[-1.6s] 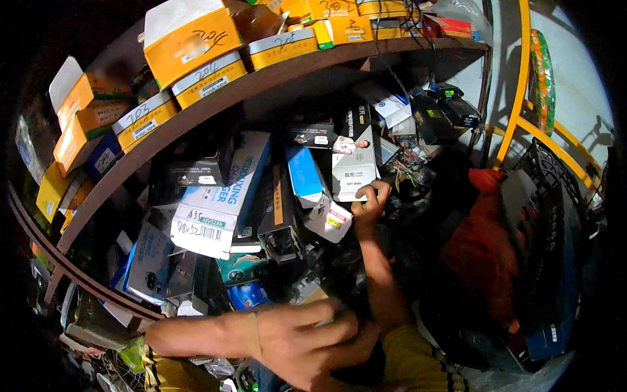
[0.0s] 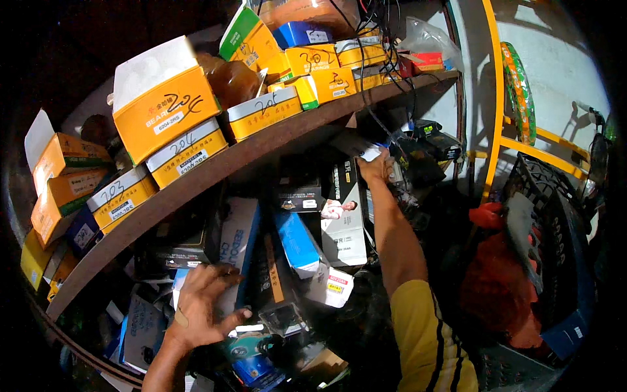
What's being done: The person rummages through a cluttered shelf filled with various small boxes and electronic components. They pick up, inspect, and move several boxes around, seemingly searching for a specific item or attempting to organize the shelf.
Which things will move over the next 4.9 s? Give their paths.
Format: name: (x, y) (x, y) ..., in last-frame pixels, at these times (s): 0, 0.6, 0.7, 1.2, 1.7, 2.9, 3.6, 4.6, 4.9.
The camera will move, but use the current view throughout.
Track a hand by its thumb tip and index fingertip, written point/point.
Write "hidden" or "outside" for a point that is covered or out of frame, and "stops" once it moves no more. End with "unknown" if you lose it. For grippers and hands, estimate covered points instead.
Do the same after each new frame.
blue and white box: (362, 149) (360, 150) (362, 150) (382, 150) (401, 190) (416, 230) (421, 216) (421, 221) (428, 216)
right hand: (356, 161)/(387, 149) (357, 160)/(382, 142) (356, 161)/(375, 144) (380, 168)/(404, 149) (399, 238)/(429, 215) (394, 273)/(416, 235) (406, 266)/(435, 237) (411, 246)/(417, 235) (415, 229)/(419, 223)

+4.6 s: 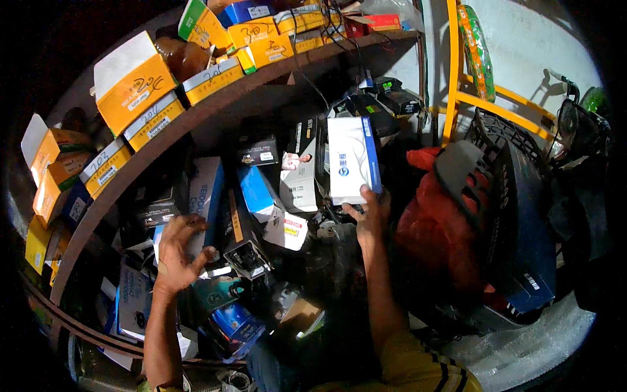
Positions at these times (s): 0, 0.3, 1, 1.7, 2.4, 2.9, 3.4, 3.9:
blue and white box: (353, 159) (355, 153) (323, 129) stops
black and grey box with a person's photo: (299, 165) (299, 165) (299, 165) (302, 161) (371, 195) (363, 185) (310, 205) (318, 230)
right hand: (364, 191)/(374, 182) (367, 174)/(375, 171) (299, 165)/(320, 154) (311, 172)/(327, 158) (373, 212)/(383, 205) (363, 199)/(375, 187) (324, 225)/(327, 206) (344, 260)/(334, 254)

